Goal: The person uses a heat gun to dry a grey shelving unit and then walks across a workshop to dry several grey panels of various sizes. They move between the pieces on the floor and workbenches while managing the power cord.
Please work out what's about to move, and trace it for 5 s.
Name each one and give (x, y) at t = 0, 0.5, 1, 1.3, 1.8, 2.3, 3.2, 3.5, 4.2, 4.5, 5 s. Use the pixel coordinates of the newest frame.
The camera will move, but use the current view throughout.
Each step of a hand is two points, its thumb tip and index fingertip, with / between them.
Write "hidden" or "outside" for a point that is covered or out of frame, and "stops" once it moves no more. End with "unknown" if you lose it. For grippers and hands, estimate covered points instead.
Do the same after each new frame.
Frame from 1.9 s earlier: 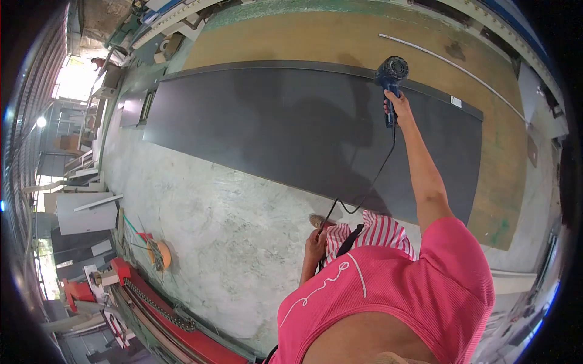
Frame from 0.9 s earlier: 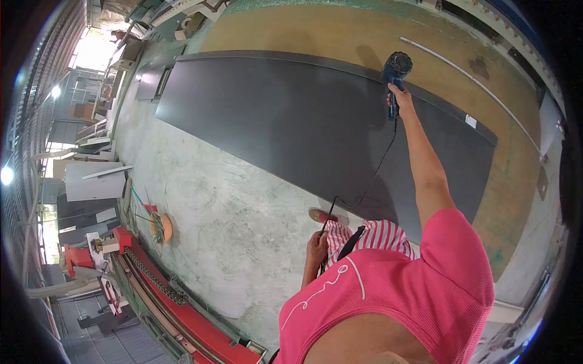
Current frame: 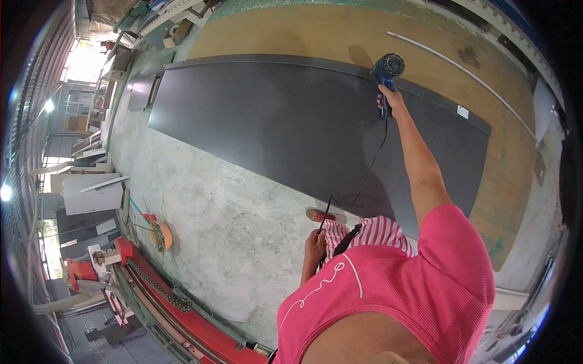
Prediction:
blue heat gun: (387, 76) (400, 76) (466, 97) (485, 111) (502, 128) (502, 130) (500, 127) (500, 128) (506, 134) (506, 159) (497, 213)
black power cord: (343, 205) (344, 204) (373, 194) (380, 190) (393, 191) (397, 191) (399, 190) (399, 190) (402, 193) (396, 198) (392, 216)
left hand: (323, 231)/(325, 233) (324, 230)/(326, 231) (333, 218)/(333, 221) (334, 217)/(335, 217) (342, 216)/(342, 216) (345, 215)/(346, 215) (349, 217)/(347, 216) (349, 217)/(349, 216) (354, 216)/(352, 213) (355, 213)/(352, 211) (357, 212)/(356, 210)
right hand: (379, 85)/(383, 90) (392, 86)/(396, 90) (458, 103)/(458, 108) (478, 114)/(478, 120) (495, 128)/(493, 134) (497, 129)/(494, 134) (495, 125)/(492, 131) (495, 126)/(492, 131) (497, 133)/(494, 138) (497, 161)/(495, 163) (490, 216)/(485, 217)

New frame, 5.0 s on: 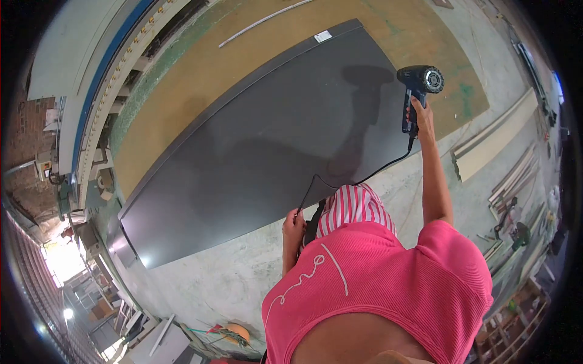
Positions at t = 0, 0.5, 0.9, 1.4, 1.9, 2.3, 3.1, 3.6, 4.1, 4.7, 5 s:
blue heat gun: (417, 86) (421, 93) (422, 94) (421, 96) (432, 105) (447, 151) (439, 155) (437, 153) (385, 190) (263, 239) (259, 239)
black power cord: (332, 187) (334, 191) (340, 191) (347, 193) (353, 202) (376, 223) (367, 242) (362, 256) (338, 271) (290, 285) (281, 283)
left hand: (301, 212)/(302, 210) (304, 215)/(304, 212) (312, 214)/(311, 211) (321, 214)/(320, 210) (323, 229)/(323, 226) (346, 246)/(346, 242) (347, 267)/(346, 264) (346, 282)/(346, 279) (334, 291)/(333, 286) (293, 302)/(294, 299) (284, 300)/(284, 296)
right hand: (412, 96)/(413, 101) (416, 103)/(416, 107) (417, 103)/(416, 109) (418, 105)/(416, 111) (430, 120)/(431, 126) (445, 166)/(445, 166) (437, 162)/(435, 165) (431, 161)/(430, 163) (384, 204)/(387, 200) (274, 251)/(280, 243) (268, 252)/(274, 244)

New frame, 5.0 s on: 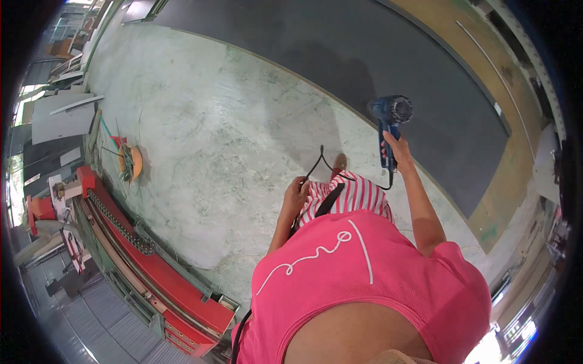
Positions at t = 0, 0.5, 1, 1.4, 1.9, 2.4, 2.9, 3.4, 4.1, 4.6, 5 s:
blue heat gun: (391, 116) (392, 113) (388, 110) (369, 99) (262, 48) (238, 30) (240, 29) (242, 25) (212, 21) (169, 15) (165, 14)
black power cord: (328, 166) (315, 135) (298, 123) (261, 115) (228, 112) (212, 72) (219, 67) (217, 61) (206, 65) (176, 73) (169, 73)
left hand: (308, 182)/(306, 179) (296, 149)/(294, 147) (279, 134)/(278, 134) (241, 128)/(242, 127) (217, 125)/(219, 125) (200, 93)/(202, 95) (203, 85)/(205, 88) (195, 82)/(197, 85) (181, 87)/(185, 88) (161, 94)/(164, 95) (154, 94)/(158, 95)
right hand: (384, 133)/(388, 135) (388, 124)/(385, 132) (384, 118)/(381, 125) (357, 106)/(359, 113) (257, 62)/(265, 67) (233, 41)/(243, 44) (234, 38)/(244, 42) (238, 34)/(245, 40) (208, 29)/(215, 32) (167, 22)/(173, 24) (162, 20)/(170, 22)

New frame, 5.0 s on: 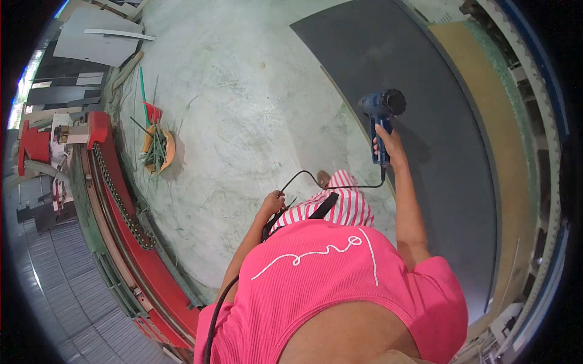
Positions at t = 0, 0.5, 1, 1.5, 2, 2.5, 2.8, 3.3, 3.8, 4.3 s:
blue heat gun: (382, 111) (379, 108) (371, 92) (331, 33) (288, 7) (288, 2) outside outside outside outside
black power cord: (312, 176) (301, 155) (300, 118) (281, 84) (256, 79) (246, 55) (240, 45) (232, 24) (222, 5) outside
left hand: (282, 198)/(283, 196) (274, 189)/(276, 187) (269, 148)/(272, 148) (250, 109)/(255, 109) (234, 97)/(238, 98) (222, 69)/(226, 71) (215, 59)/(219, 61) (207, 46)/(210, 49) (198, 20)/(201, 22) outside
right hand: (377, 126)/(379, 132) (374, 122)/(377, 129) (368, 106)/(371, 114) (327, 44)/(333, 52) (287, 15)/(295, 22) (283, 9)/(289, 14) (276, 5)/(282, 11) outside/(266, 3) outside outside

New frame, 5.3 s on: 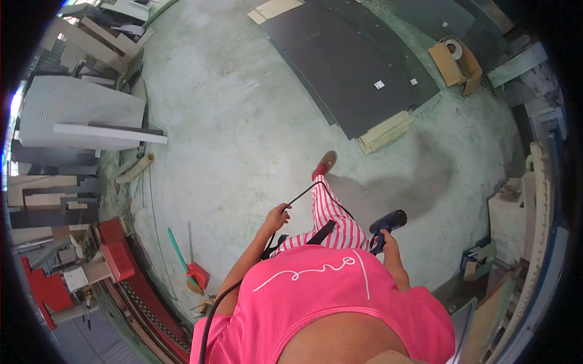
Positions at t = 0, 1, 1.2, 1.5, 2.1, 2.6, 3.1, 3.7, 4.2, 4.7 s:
blue heat gun: (387, 226) (387, 120) (370, 125) (361, 119) (358, 114) (360, 118) (361, 124) (412, 99) (412, 95) (411, 92)
black power cord: (319, 183) (308, 68) (303, 57) (290, 57) (299, 51) (301, 53) (307, 51) (332, 40) (335, 37) (333, 32)
left hand: (285, 213)/(290, 208) (287, 65)/(287, 67) (274, 56)/(272, 60) (270, 51)/(266, 54) (278, 55)/(275, 59) (280, 57)/(278, 60) (286, 53)/(283, 57) (307, 37)/(305, 41) (315, 34)/(312, 37) (315, 30)/(312, 34)
right hand: (382, 229)/(379, 234) (378, 119)/(378, 126) (360, 123)/(360, 130) (352, 116)/(352, 122) (351, 108)/(351, 115) (352, 111)/(350, 117) (352, 118)/(351, 124) (401, 93)/(402, 102) (402, 91)/(402, 97) (401, 88)/(401, 94)

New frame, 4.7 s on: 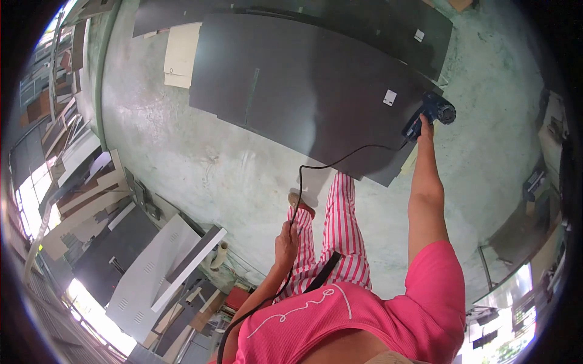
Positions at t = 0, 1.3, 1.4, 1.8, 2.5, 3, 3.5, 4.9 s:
blue heat gun: (435, 110) (305, 151) (300, 138) (271, 76) (265, 32) (264, 32) (267, 36) (200, 26)
black power cord: (304, 167) (190, 211) (187, 205) (170, 159) (178, 133) stops
left hand: (294, 226)/(294, 225) (194, 235)/(195, 233) (192, 231)/(192, 229) (174, 196)/(174, 194) (172, 174)/(171, 172) (170, 171)/(170, 169) stops
right hand: (420, 112)/(421, 114) (293, 161)/(300, 159) (288, 150)/(298, 149) (260, 91)/(271, 92) (256, 44)/(267, 45) (254, 44)/(266, 44) (257, 48)/(270, 47) (198, 39)/(209, 35)

